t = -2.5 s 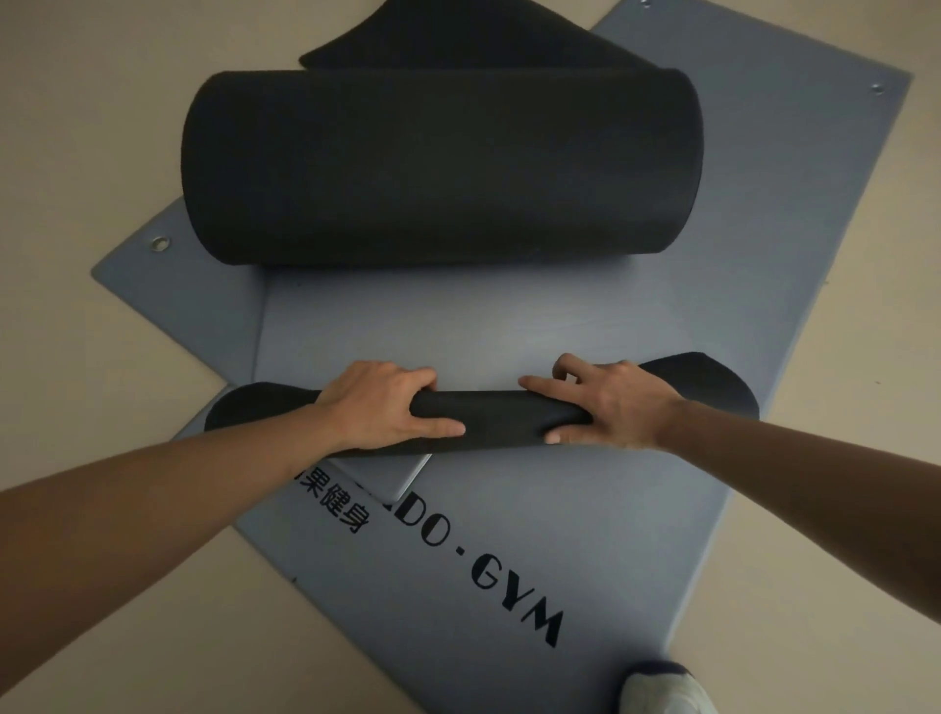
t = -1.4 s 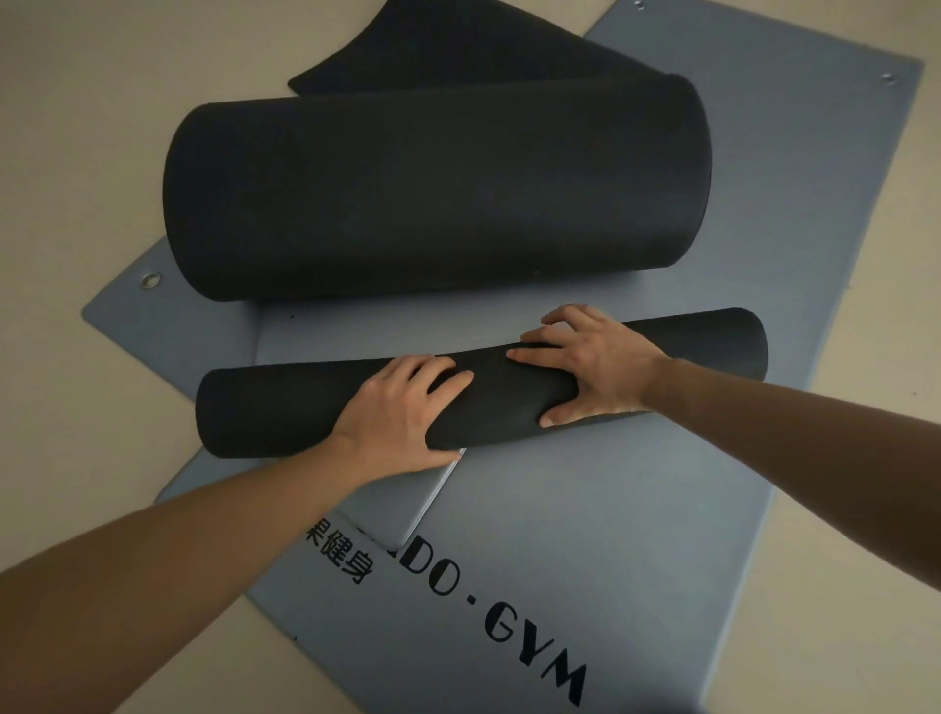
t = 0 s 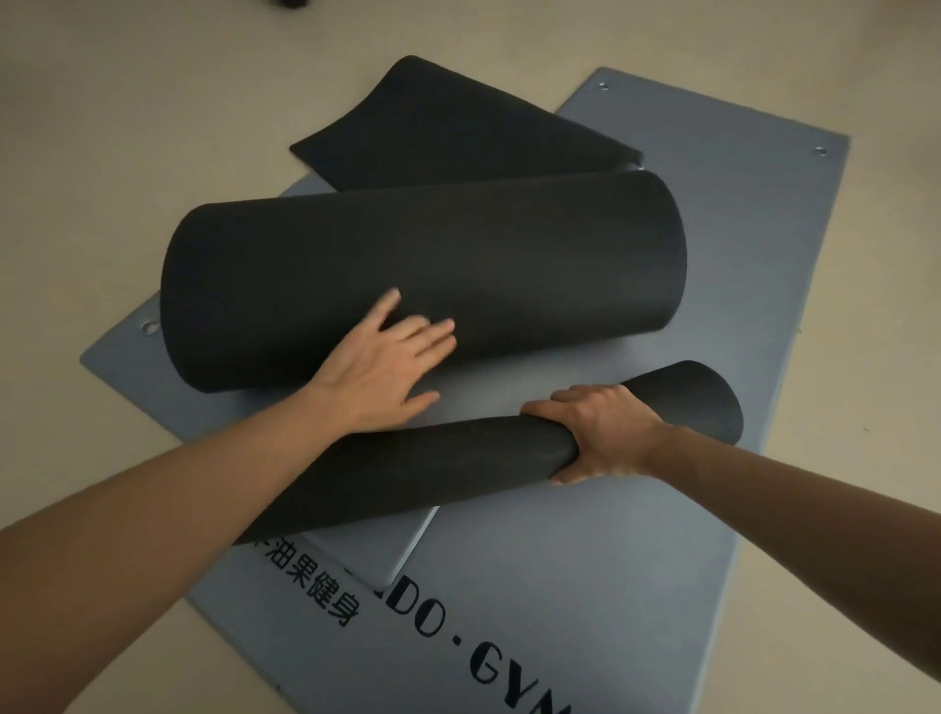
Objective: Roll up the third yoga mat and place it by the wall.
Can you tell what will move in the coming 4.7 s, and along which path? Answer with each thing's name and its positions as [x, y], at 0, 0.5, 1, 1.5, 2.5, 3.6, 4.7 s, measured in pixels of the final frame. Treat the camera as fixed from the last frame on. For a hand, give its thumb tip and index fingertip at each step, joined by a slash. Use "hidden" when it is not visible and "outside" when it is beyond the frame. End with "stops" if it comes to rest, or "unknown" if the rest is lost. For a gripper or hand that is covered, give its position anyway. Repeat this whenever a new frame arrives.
grey and black yoga mat: [463, 368] [471, 340] [468, 298] [453, 300] [443, 290] [453, 354] [446, 276]
left hand: [440, 389]/[451, 329] [445, 349]/[454, 291] [461, 327]/[446, 290] [443, 456]/[439, 345] [400, 404]/[406, 345] [409, 431]/[403, 360] [429, 423]/[440, 309]
right hand: [548, 481]/[523, 413] [546, 466]/[520, 392] [544, 422]/[517, 361] [530, 400]/[517, 313] [530, 384]/[497, 321] [536, 511]/[513, 397] [520, 424]/[491, 326]

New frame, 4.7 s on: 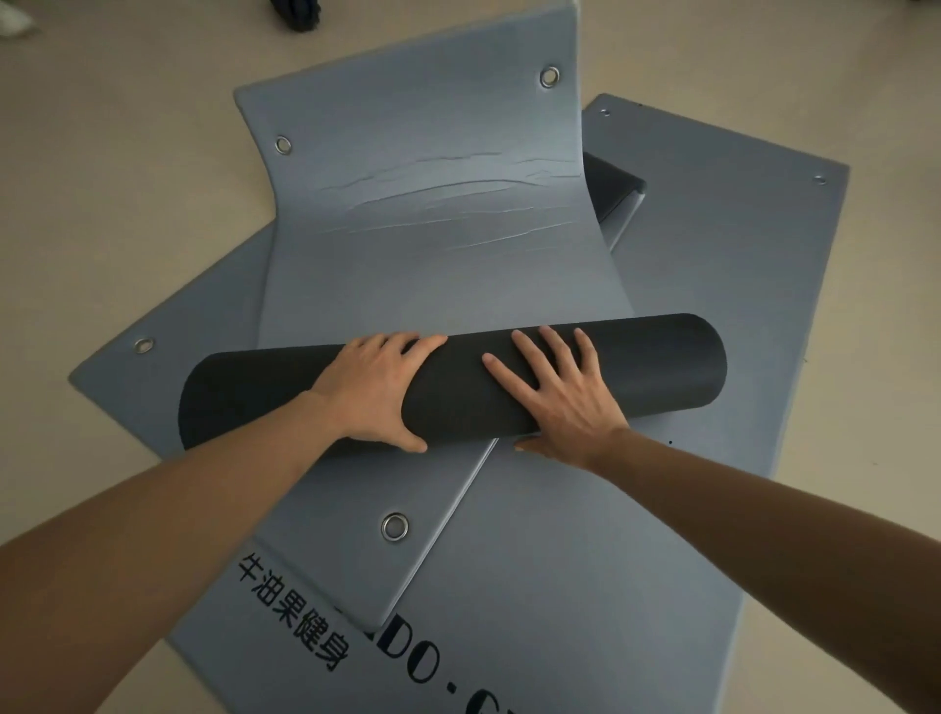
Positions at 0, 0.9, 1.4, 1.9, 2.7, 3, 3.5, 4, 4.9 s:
grey and black yoga mat: [448, 302] [441, 445] [429, 422] [427, 381] [431, 361] [426, 423] [398, 450] [402, 395] [392, 416]
left hand: [427, 453]/[441, 335] [433, 594]/[432, 465] [422, 592]/[447, 447] [403, 483]/[432, 399] [406, 478]/[412, 354] [382, 557]/[401, 416] [417, 632]/[431, 488] [387, 428]/[384, 340] [364, 512]/[380, 371]
right hand: [522, 454]/[493, 353] [559, 557]/[487, 461] [522, 461]/[504, 358] [529, 483]/[492, 370] [532, 437]/[504, 347] [536, 507]/[493, 409] [525, 501]/[473, 401] [532, 474]/[501, 377] [505, 468]/[465, 362]

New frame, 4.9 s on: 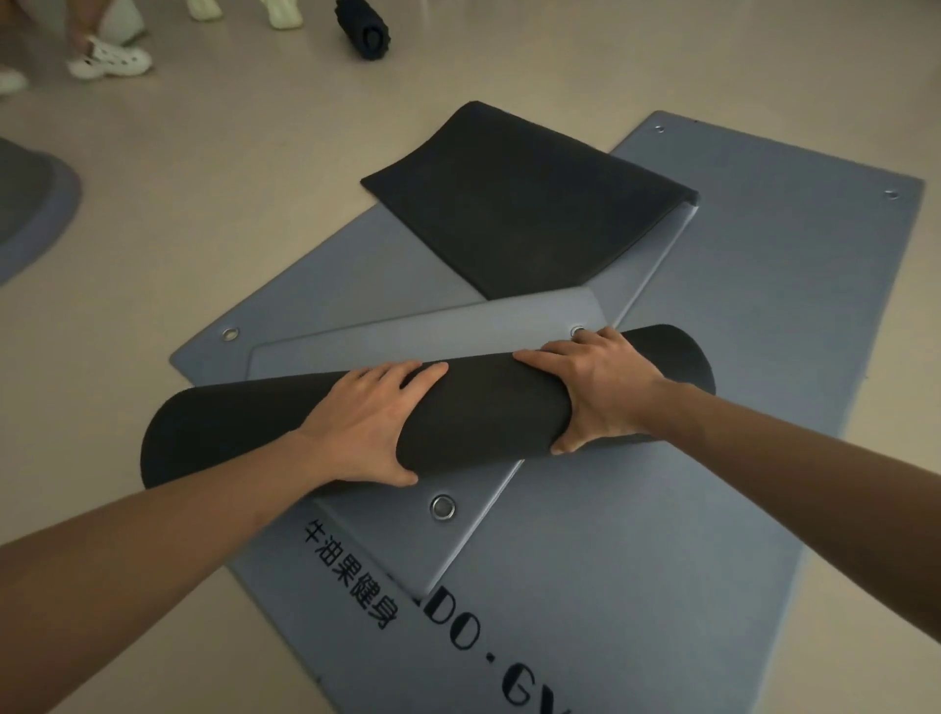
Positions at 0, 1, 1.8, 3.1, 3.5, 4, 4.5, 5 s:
grey and black yoga mat: [448, 400] [433, 423] [396, 392] [298, 375] [258, 394] outside hidden hidden
left hand: [420, 485]/[440, 360] [465, 478]/[474, 353] [490, 418]/[495, 356] [67, 256]/outside unknown
right hand: [550, 455]/[516, 357] [634, 404]/[667, 341] [643, 387]/[654, 366] unknown

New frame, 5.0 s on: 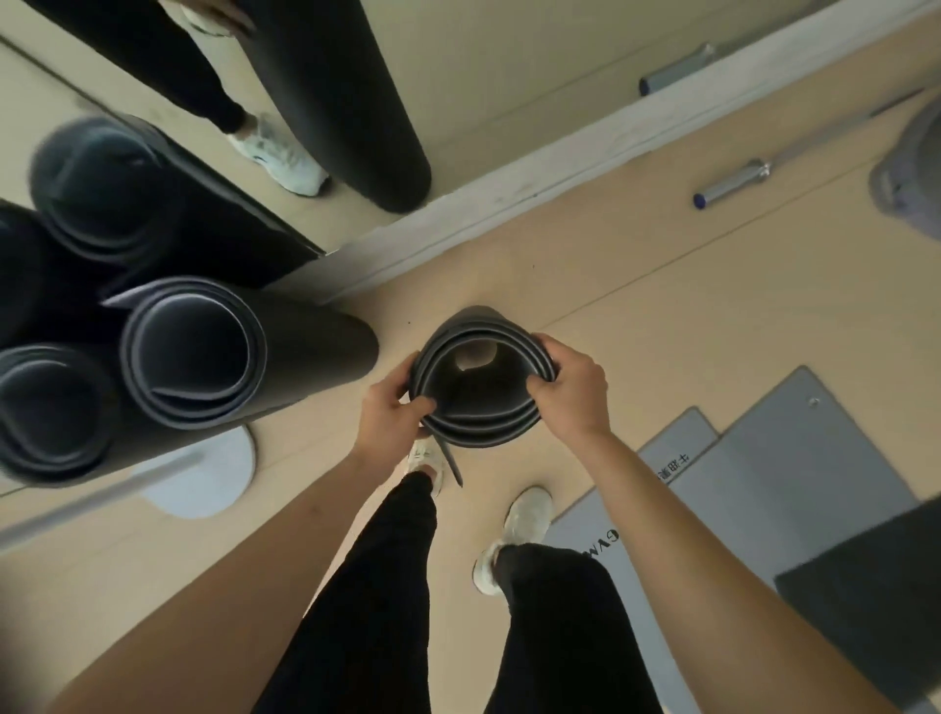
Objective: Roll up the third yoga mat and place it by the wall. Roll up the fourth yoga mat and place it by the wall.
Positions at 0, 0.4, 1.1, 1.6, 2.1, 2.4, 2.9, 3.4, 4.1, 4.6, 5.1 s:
grey and black yoga mat: [479, 378] [419, 333] [405, 308] [381, 273] [387, 276] [381, 277] [354, 276] [354, 276] hidden hidden hidden
grey and black yoga mat: [823, 545] [823, 545] [823, 545] [823, 545] [823, 545] [823, 545] [823, 545] [823, 545] [823, 545] [823, 545] [774, 503]
left hand: [428, 410]/[436, 356] [360, 358]/[351, 304] [351, 343]/[335, 331] [314, 288]/[312, 296] [319, 297]/[313, 331] [341, 326]/[346, 334] [491, 424]/[495, 411] [709, 512]/[706, 509] [872, 510]/[884, 519] [844, 481]/[841, 481] [731, 421]/[742, 451]
right hand: [537, 380]/[524, 341] [452, 326]/[442, 297] [430, 315]/[422, 287] [387, 281]/[412, 260] [397, 271]/[420, 272] [409, 285]/[433, 283] [548, 417]/[549, 402] [731, 585]/[734, 574] [815, 584]/[806, 574] [767, 513]/[761, 514] [701, 454]/[731, 474]

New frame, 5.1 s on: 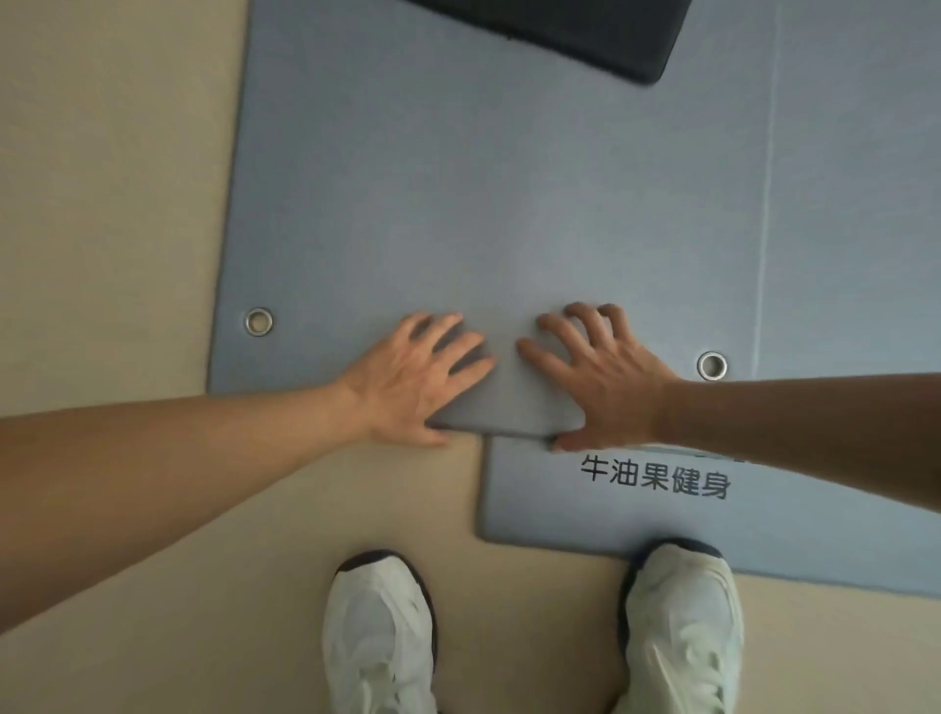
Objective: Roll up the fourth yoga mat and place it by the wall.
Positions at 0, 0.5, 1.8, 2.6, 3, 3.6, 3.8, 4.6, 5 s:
grey and black yoga mat: [493, 191] [502, 141] [520, 58] [509, 120] [513, 115] [506, 101] [504, 91] [517, 54] [510, 139]
left hand: [439, 441]/[470, 356] [455, 384]/[452, 367] [446, 283]/[472, 255] [441, 356]/[424, 299] [458, 314]/[420, 294] [463, 254]/[458, 224] [454, 336]/[450, 236] [461, 233]/[464, 189] [479, 306]/[499, 234]
right hand: [560, 448]/[533, 341] [580, 401]/[573, 389] [615, 302]/[634, 249] [610, 374]/[596, 310] [609, 330]/[610, 253] [581, 336]/[573, 231] [585, 318]/[570, 221] [619, 259]/[579, 165] [630, 340]/[590, 244]

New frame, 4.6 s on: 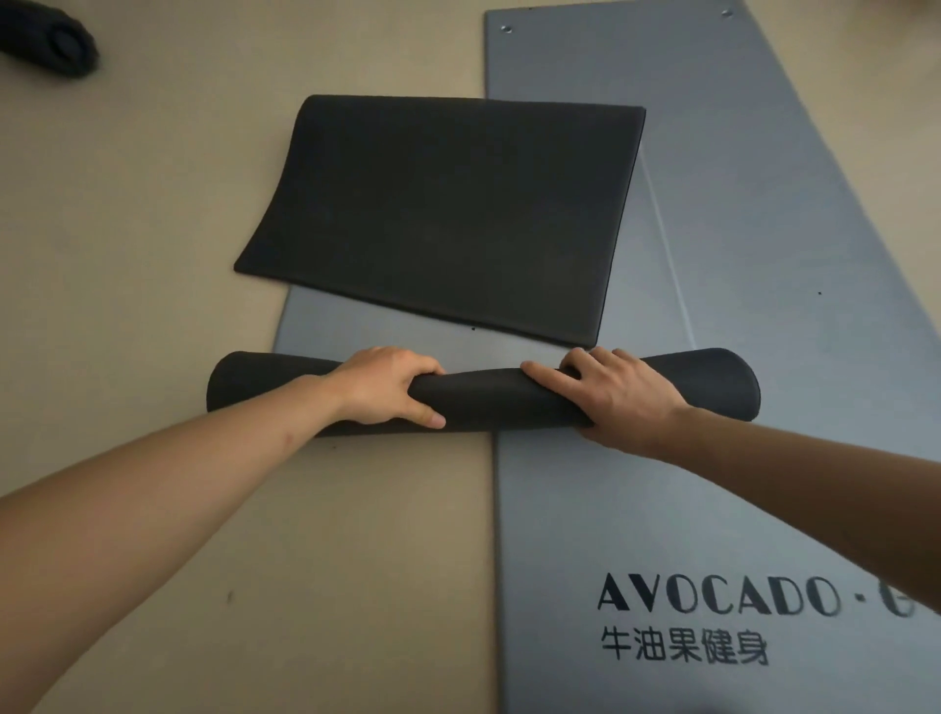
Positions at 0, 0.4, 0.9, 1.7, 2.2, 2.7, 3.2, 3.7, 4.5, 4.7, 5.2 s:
grey and black yoga mat: [470, 294] [473, 350] [469, 344] [464, 339] [485, 313] [484, 321] [493, 298] [488, 256] [493, 292] [495, 281] [494, 267]
left hand: [446, 421]/[446, 385] [467, 482]/[477, 417] [481, 520]/[499, 447] [470, 522]/[494, 473] [474, 440]/[505, 386] [474, 421]/[504, 367] [474, 410]/[504, 357] [474, 406]/[504, 354] [473, 376]/[478, 335] [474, 365]/[477, 336] [485, 391]/[478, 318]
right hand: [585, 422]/[531, 358] [611, 494]/[553, 416] [553, 393]/[549, 368] [541, 372]/[532, 363] [582, 133]/[555, 100] [543, 283]/[475, 284] [582, 191]/[537, 152] [488, 206]/[490, 117] [567, 457]/[536, 360] [558, 429]/[532, 346] [553, 371]/[548, 301]

